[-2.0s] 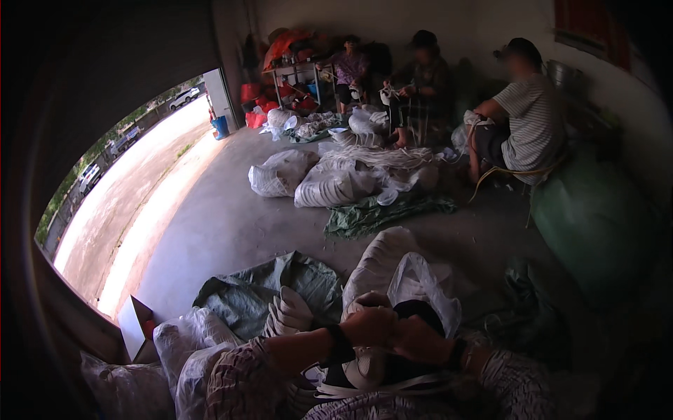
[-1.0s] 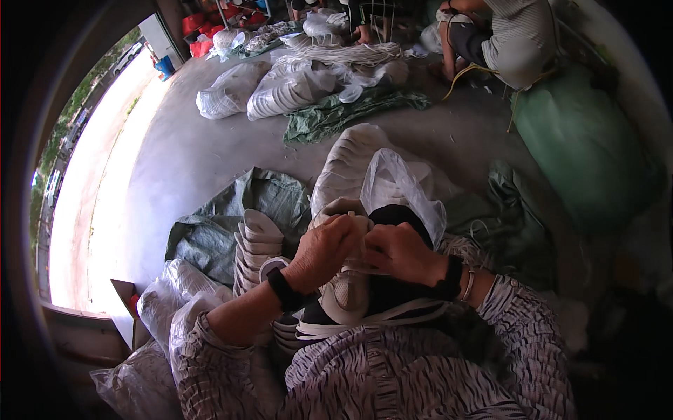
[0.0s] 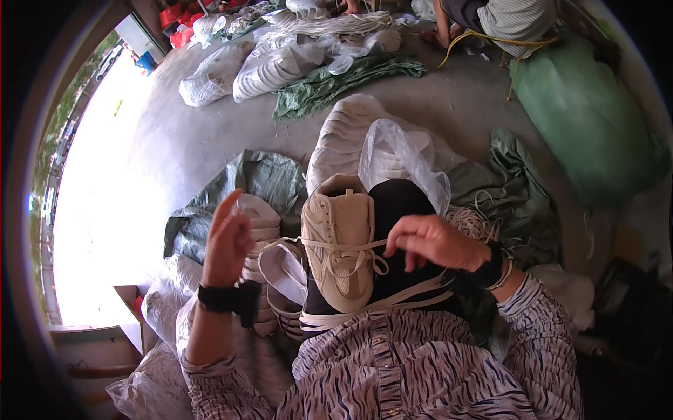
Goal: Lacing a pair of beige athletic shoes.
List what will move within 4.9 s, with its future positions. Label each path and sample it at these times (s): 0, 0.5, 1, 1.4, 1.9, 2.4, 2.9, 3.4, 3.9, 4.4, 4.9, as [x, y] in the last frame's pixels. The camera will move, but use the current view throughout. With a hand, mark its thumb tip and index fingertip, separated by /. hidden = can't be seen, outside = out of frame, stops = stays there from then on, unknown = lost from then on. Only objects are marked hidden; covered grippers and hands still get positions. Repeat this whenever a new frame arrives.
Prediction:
beige flat shoelace: [345, 248] [362, 247] [353, 245] [345, 248] [339, 247] [341, 245] [340, 252] [354, 252] [344, 253] [342, 252] [350, 248]
left hand: [234, 214]/[243, 201] [348, 255]/[347, 243] [332, 246]/[330, 246] [315, 256]/[306, 259] [283, 227]/[284, 231] [179, 204]/[182, 207] [232, 247]/[236, 246] [344, 256]/[337, 245] [299, 239]/[314, 240] [322, 252]/[318, 258] [331, 243]/[322, 242]
right hand: [406, 238]/[399, 244] [397, 238]/[397, 233] [436, 202]/[438, 203] [396, 235]/[395, 229] [377, 262]/[376, 257] [384, 224]/[379, 219] [458, 221]/[452, 216] [380, 238]/[380, 232] [376, 241]/[381, 237] [379, 244]/[374, 241] [378, 243]/[373, 236]

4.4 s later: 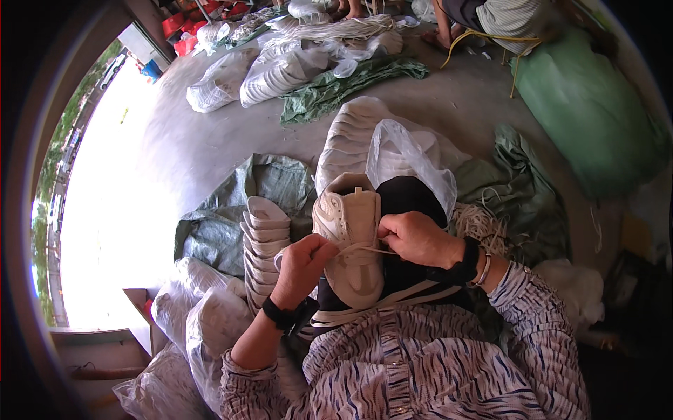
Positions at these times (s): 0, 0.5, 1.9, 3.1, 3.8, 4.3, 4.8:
beige flat shoelace: [352, 248] [360, 244] hidden [358, 236] [354, 238] [351, 238] [350, 234]
left hand: [332, 248]/[329, 254] [341, 238]/[333, 238] [358, 214]/[365, 205] [331, 246]/[332, 255] [329, 252]/[317, 249] [311, 231]/[313, 230] [244, 209]/[246, 200]
right hand: [388, 239]/[383, 236] [387, 238]/[381, 232] [356, 231]/[340, 221] [426, 192]/[424, 199] [424, 213]/[419, 215] [392, 238]/[389, 233] [393, 240]/[390, 239]

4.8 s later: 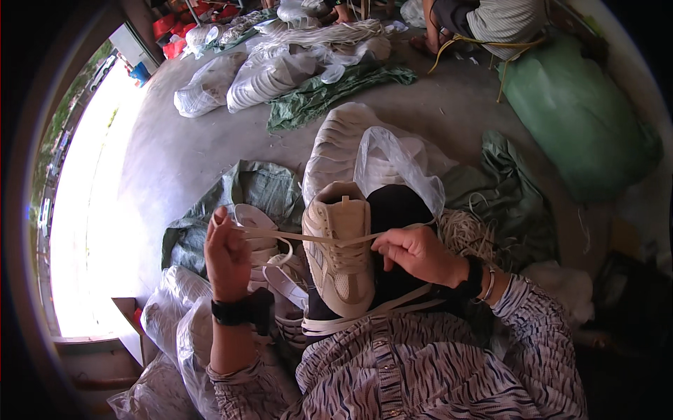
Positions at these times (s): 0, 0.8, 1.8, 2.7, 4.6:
beige flat shoelace: [341, 244] [341, 246] [344, 248] [344, 248] [356, 247]
left hand: [234, 219]/[236, 210] [269, 235]/[273, 249] [308, 251]/[316, 255] [327, 245]/[322, 253] [333, 237]/[332, 235]
right hand: [384, 249]/[380, 248] [437, 208]/[428, 204] [378, 239]/[382, 235] [380, 246]/[380, 243] [386, 200]/[378, 200]

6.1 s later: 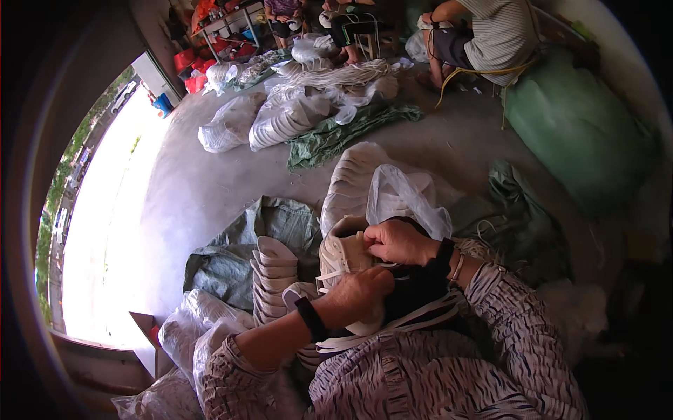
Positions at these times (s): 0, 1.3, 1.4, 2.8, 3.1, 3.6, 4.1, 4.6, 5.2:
beige flat shoelace: [339, 273] [367, 269] [366, 269] [363, 266] [367, 268] [361, 266] [362, 264] [360, 262] [355, 264]
left hand: [380, 294]/[384, 288] [359, 265]/[354, 256] [357, 264]/[352, 256] [353, 277]/[347, 263] [350, 270]/[341, 271] [338, 268]/[335, 269] [340, 281]/[339, 280] [339, 266]/[330, 258] [319, 255]/[318, 257]
right hand: [372, 251]/[368, 246] [366, 248]/[366, 250] [367, 245]/[368, 247] [420, 240]/[412, 235] [400, 291]/[394, 284] [392, 261]/[385, 249] [399, 248]/[401, 246] [453, 231]/[456, 231] [386, 276]/[389, 269]

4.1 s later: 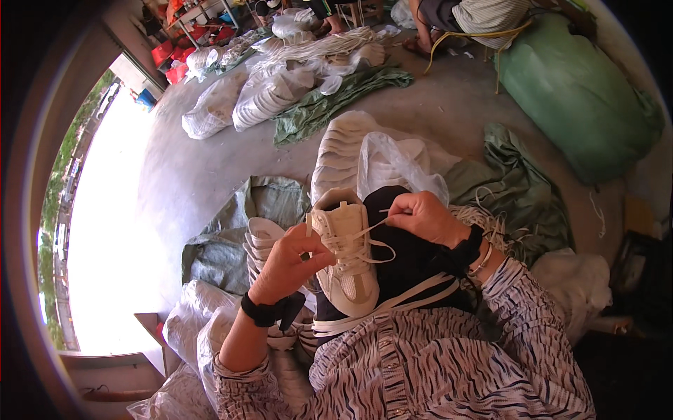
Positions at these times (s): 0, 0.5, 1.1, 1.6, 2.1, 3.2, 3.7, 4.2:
beige athletic shoe upper: [344, 252] [342, 252] [339, 254] [338, 253] [338, 253] [331, 258] [334, 258] [336, 256]
beige flat shoelace: [349, 243] [347, 240] [341, 243] [337, 243] [338, 243] [331, 249] stops
left hand: [326, 264]/[325, 262] [325, 246]/[315, 238] [302, 236]/[302, 238] [289, 227]/[293, 227] [288, 224]/[291, 221] [227, 255]/[232, 251] [229, 252]/[234, 248] [224, 249]/[228, 245]
right hand: [389, 221]/[390, 219] [447, 198]/[450, 198] [376, 253]/[379, 245] [374, 242]/[374, 242] [373, 254]/[375, 253] [402, 241]/[401, 238] [359, 256]/[360, 245] [361, 229]/[360, 231]

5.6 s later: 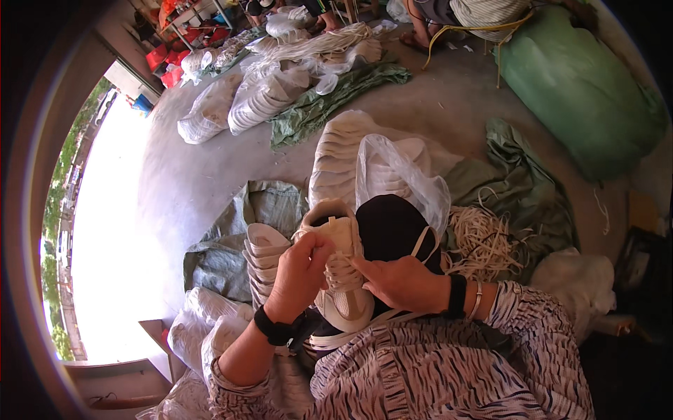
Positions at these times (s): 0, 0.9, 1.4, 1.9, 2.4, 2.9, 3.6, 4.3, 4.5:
beige athletic shoe upper: [338, 265] [331, 270] [336, 267] [336, 266] [337, 267] [348, 263] [346, 265] [352, 266] [353, 265]
left hand: [328, 256]/[328, 253] [300, 269]/[300, 285] [251, 265]/[243, 251] [298, 268]/[298, 254] [303, 251]/[301, 249] [316, 252]/[322, 249] [326, 265]/[327, 263] stops
right hand: [370, 289]/[357, 260] [456, 226]/[447, 228] [444, 208]/[440, 203] [369, 247]/[371, 244] [367, 251]/[367, 247] [371, 250]/[373, 246] [364, 164]/[359, 163] [347, 239]/[344, 243] [347, 241]/[341, 244]

